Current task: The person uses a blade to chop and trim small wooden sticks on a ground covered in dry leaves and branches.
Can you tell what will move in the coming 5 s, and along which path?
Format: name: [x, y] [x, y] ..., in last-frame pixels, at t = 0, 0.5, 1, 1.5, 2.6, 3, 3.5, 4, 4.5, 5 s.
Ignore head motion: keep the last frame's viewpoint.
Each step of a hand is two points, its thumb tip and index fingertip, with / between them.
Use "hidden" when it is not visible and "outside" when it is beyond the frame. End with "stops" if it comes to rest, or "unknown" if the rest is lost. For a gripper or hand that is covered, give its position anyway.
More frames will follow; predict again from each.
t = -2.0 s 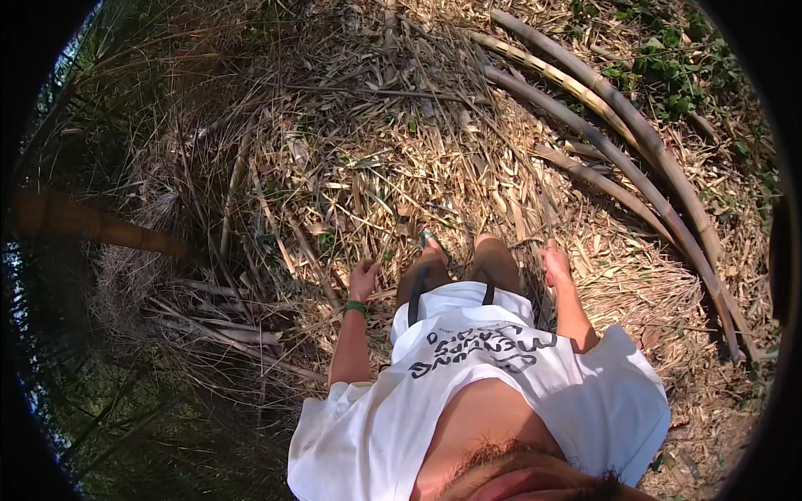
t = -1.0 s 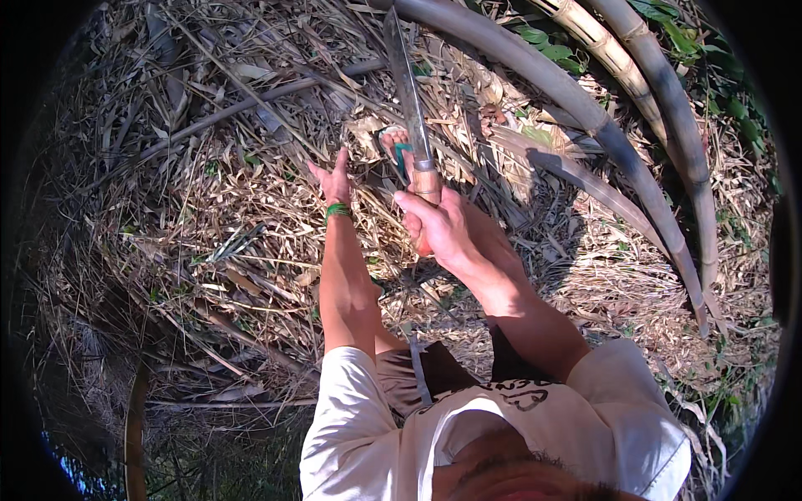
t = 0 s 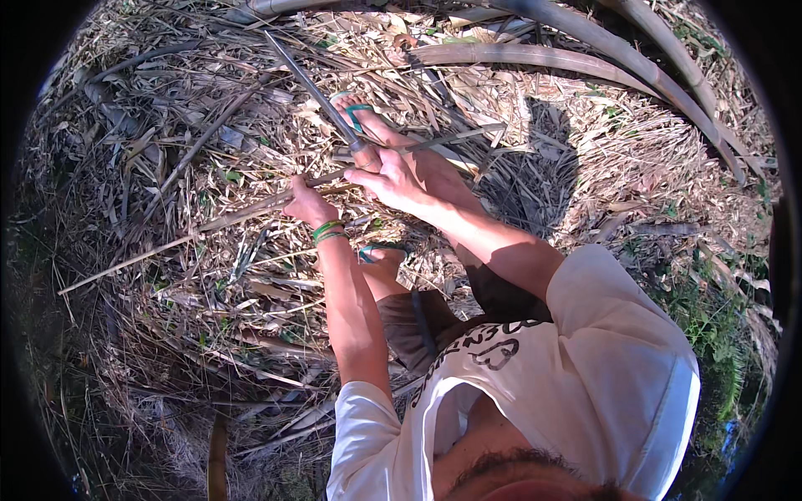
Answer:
machete with wooden handle: [328, 106] [604, 240] [575, 320] [549, 314] [526, 298] [560, 326] [588, 339] [639, 317] [614, 332] [566, 359]
pair of long thin bamboo sticks: [282, 198] [283, 256] [312, 354] [489, 337] [737, 332] [719, 415] [655, 456] outside [644, 495] [693, 440]
left hand: [299, 174]/[293, 188] [337, 228]/[318, 242] [327, 365]/[332, 343] [569, 324]/[556, 296] unknown
right hand: [348, 177]/[354, 166] [575, 285]/[578, 285] [557, 340]/[559, 344] [541, 348]/[543, 344] [527, 322]/[530, 316] [556, 347]/[560, 342] [572, 361]/[573, 357] [624, 329]/[624, 321] [586, 350]/[581, 351] [549, 373]/[540, 375]

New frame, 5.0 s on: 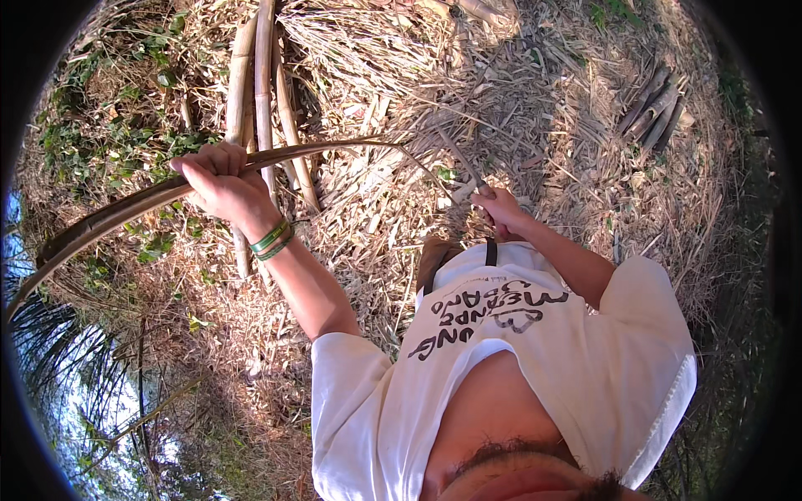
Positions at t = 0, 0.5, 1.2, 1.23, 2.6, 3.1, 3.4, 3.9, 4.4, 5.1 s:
machete with wooden handle: [465, 163] [364, 156] [373, 150] [365, 151] [635, 182] [386, 159] [304, 230] [333, 198] [514, 162] [663, 167]
pair of long thin bamboo sticks: [200, 178] [140, 109] [215, 23] [228, 28] [154, 66] [135, 89] [211, 55] [265, 30] [69, 81] [575, 54]
left hand: [166, 165]/[204, 175] [66, 157]/[96, 157] [92, 63]/[119, 73] [103, 51]/[130, 63] unknown
right hand: [470, 192]/[478, 202] [381, 192]/[390, 201] [389, 184]/[398, 191] [384, 191]/[394, 196] [428, 137]/[438, 145] [399, 199]/[414, 203] [360, 221]/[361, 213] [387, 202]/[383, 194] [524, 190]/[531, 189] [631, 210]/[634, 202]

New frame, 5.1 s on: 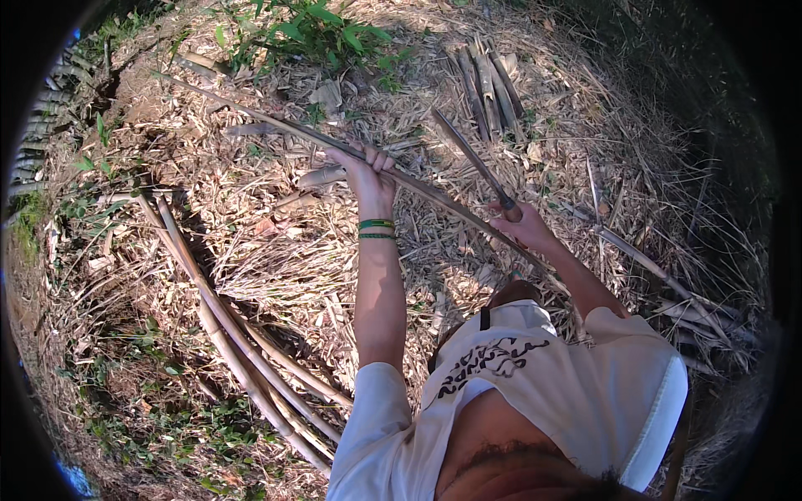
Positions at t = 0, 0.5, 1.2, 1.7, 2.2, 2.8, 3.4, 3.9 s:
machete with wooden handle: [479, 165] [564, 126] [610, 160] [607, 219] [558, 243] [438, 285] [426, 267] [420, 305]
pair of long thin bamboo sticks: [376, 165] [513, 167] [495, 127] [473, 89] [473, 89] hidden hidden hidden
left hand: [321, 150]/[357, 150] [485, 100]/[500, 109] [490, 76]/[490, 79] [466, 85]/[461, 88] [455, 132]/[450, 138] [529, 114]/[524, 116] [569, 181]/[565, 175] [591, 249]/[589, 244]
right hand: [492, 225]/[494, 212] [568, 187]/[577, 182] [604, 183]/[614, 191] [587, 232]/[589, 238] [532, 243]/[527, 248] [428, 266]/[427, 270] [426, 250]/[419, 249] [436, 284]/[431, 278]

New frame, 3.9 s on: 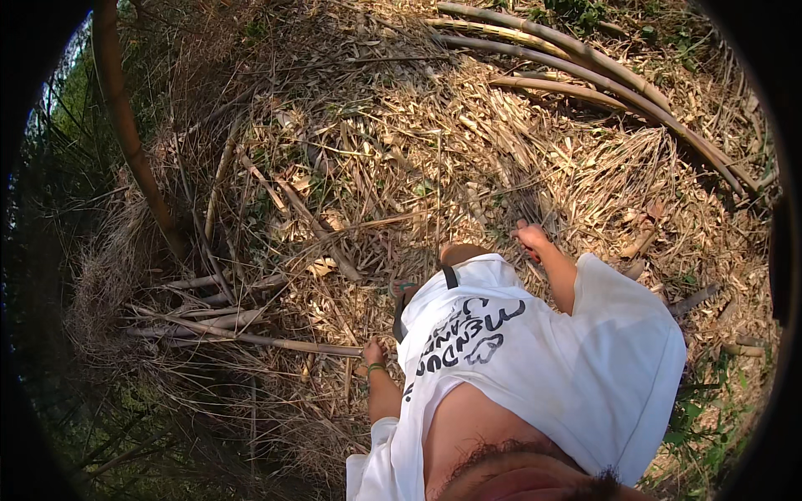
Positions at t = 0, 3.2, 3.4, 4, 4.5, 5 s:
machete with wooden handle: [516, 207] [481, 136] [472, 138] [515, 191] [515, 184] [515, 177]
right hand: [513, 232]/[519, 236] [498, 156]/[505, 152] [491, 159]/[501, 158] [522, 213]/[528, 214] [563, 272]/[567, 269] [521, 206]/[529, 207]

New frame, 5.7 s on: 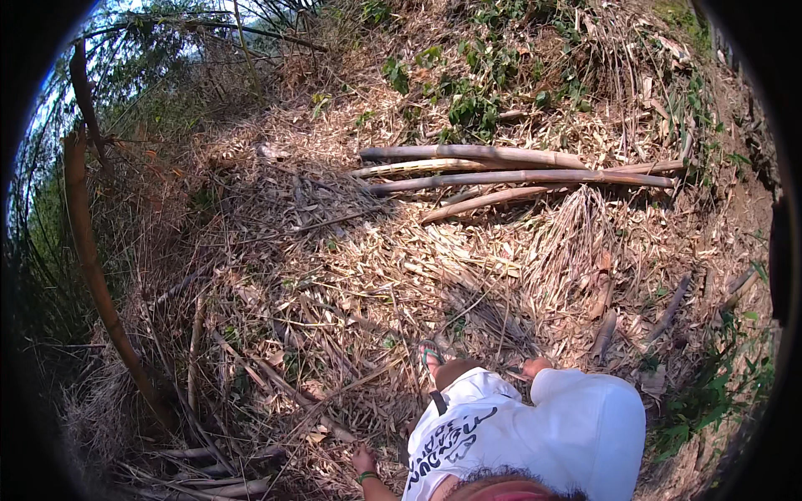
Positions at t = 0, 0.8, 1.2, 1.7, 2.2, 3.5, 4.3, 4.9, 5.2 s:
machete with wooden handle: [499, 364] [434, 336] [460, 321] [460, 317] [391, 302] [336, 360] [349, 372] [347, 356] [366, 317]
left hand: [362, 444]/[365, 447] [392, 473]/[397, 476] [386, 469]/[391, 471] [396, 473]/[402, 472] [402, 461]/[409, 462] [355, 426]/[349, 439] [346, 422]/[348, 430] [371, 433]/[363, 451] [392, 453]/[401, 464]
right hand: [524, 372]/[525, 370] [445, 339]/[451, 331] [474, 340]/[481, 336] [477, 338]/[483, 333] [412, 316]/[415, 312] [359, 367]/[364, 362] [375, 377]/[379, 371] [375, 367]/[381, 360] [389, 336]/[395, 335]

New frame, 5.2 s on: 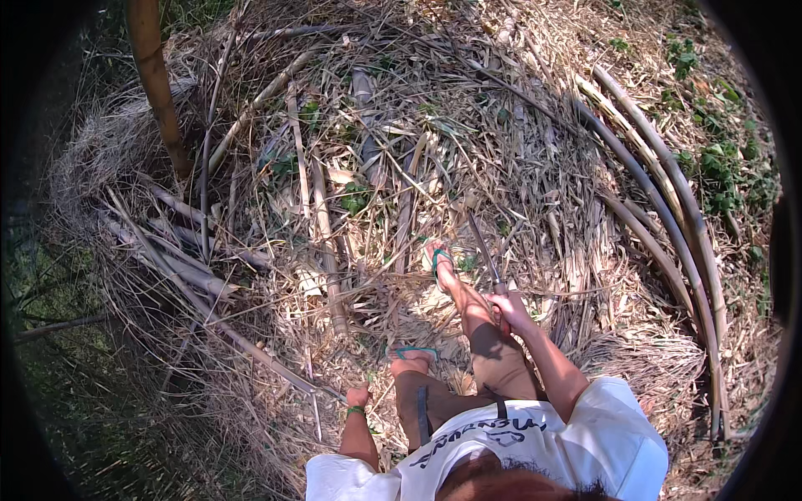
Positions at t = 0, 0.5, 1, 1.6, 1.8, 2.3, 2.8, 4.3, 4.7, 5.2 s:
machete with wooden handle: [486, 254] [541, 218] [577, 192] [594, 235] [583, 280] [600, 247] [621, 107] [617, 26] [699, 94] [530, 47]
slender dry bamboo branch: [516, 91] [516, 91] [516, 91] [516, 91] [516, 91] [519, 77] [546, 43] [529, 49] [544, 59] [481, 51]
left hand: [368, 379]/[364, 391] [365, 322]/[360, 335] [513, 166]/[502, 163] [566, 119]/[566, 114] [568, 108]/[574, 106] [553, 79]/[544, 78] [582, 44]/[573, 49] [578, 91]/[575, 105] [581, 83]/[584, 101] [543, 86]/[544, 110]
right hand: [488, 301]/[495, 308] [550, 405]/[547, 412] [581, 208]/[583, 215] [588, 243]/[590, 250] [577, 289]/[579, 296] [590, 252]/[592, 259] [606, 113]/[610, 122] [619, 58]/[618, 59] [681, 112]/[682, 113] [555, 91]/[554, 89]

